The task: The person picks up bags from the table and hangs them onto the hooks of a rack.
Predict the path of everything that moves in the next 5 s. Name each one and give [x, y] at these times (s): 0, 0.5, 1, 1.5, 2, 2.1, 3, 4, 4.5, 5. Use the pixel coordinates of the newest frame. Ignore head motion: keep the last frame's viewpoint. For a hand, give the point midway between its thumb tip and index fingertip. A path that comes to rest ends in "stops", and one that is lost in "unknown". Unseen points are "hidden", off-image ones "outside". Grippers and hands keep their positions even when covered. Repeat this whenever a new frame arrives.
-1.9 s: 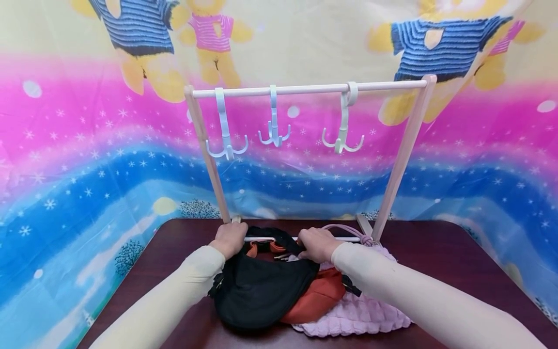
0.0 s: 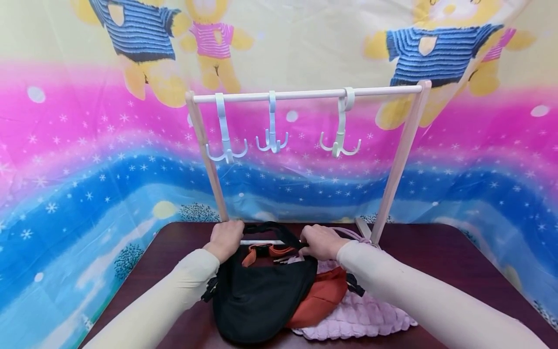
left hand: [244, 237] [243, 237] [238, 235] [233, 234] [233, 234] [232, 234] [232, 234] [228, 231] stops
right hand: [304, 255] [306, 252] [307, 252] [309, 252] [309, 251] [309, 251] [311, 252] [314, 251] stops

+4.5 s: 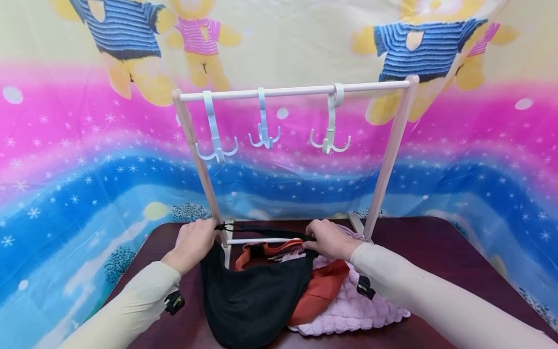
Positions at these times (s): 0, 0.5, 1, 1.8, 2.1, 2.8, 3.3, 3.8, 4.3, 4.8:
black crescent bag: [251, 302] [250, 303] [250, 303] [249, 301] [250, 301] [250, 300] [249, 300] [247, 300] [245, 299] [242, 296]
left hand: [221, 231] [219, 231] [216, 230] [212, 229] [211, 232] [209, 230] [208, 227] [205, 228] [202, 225] [197, 222]
right hand: [307, 247] [306, 245] [304, 242] [306, 239] [306, 240] [303, 238] [302, 237] [299, 236] stops

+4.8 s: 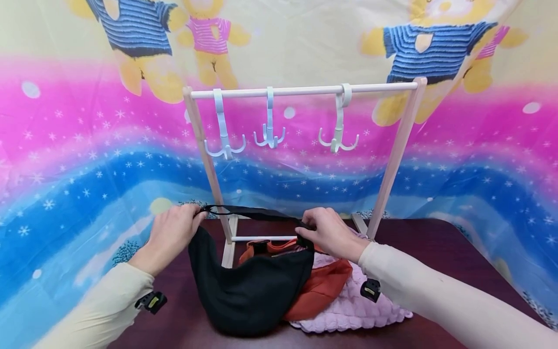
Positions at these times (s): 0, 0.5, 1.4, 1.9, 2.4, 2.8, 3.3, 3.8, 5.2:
black crescent bag: [247, 292] [245, 289] [244, 283] [242, 280] [241, 276] [240, 274] [238, 270] [235, 265] [229, 255]
left hand: [204, 218] [202, 215] [199, 209] [196, 207] [194, 203] [192, 199] [190, 193] [186, 191] [176, 178]
right hand: [301, 233] [301, 233] [298, 228] [296, 222] [294, 215] [291, 212] [290, 207] [289, 205] [284, 189]

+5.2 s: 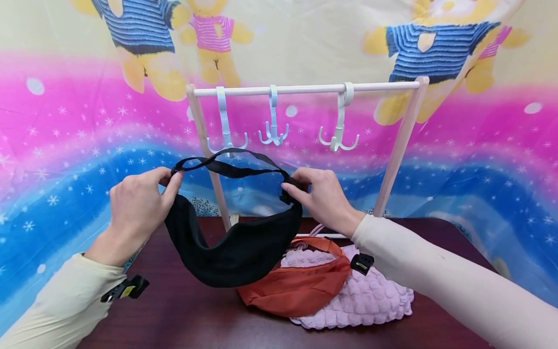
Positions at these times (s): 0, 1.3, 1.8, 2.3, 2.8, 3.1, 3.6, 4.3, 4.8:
black crescent bag: [232, 252] [233, 246] [233, 240] [233, 237] [230, 235] [229, 235] [229, 231] [229, 235] [230, 237]
left hand: [179, 175] [177, 168] [178, 163] [181, 156] [184, 147] [184, 147] [188, 149] [192, 158] [194, 164]
right hand: [286, 188] [292, 178] [294, 173] [293, 167] [287, 165] [285, 165] [282, 164] [277, 170] [273, 170]

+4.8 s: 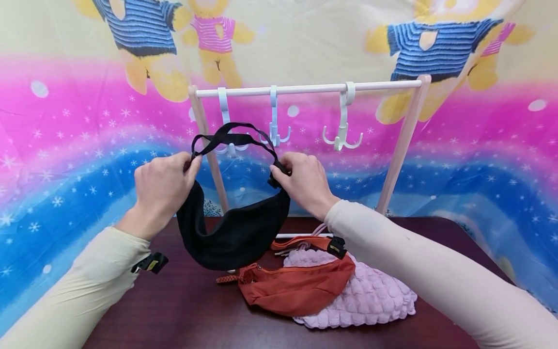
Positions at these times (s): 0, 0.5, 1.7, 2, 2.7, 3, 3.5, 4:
black crescent bag: [232, 237] [232, 243] [231, 252] [229, 254] [227, 257] stops
left hand: [196, 164] [198, 170] [198, 181] [194, 184] [197, 188] [198, 190] [199, 193] [202, 194]
right hand: [275, 170] [272, 180] [273, 193] [272, 197] [266, 206] [267, 208] [266, 210] [265, 212]

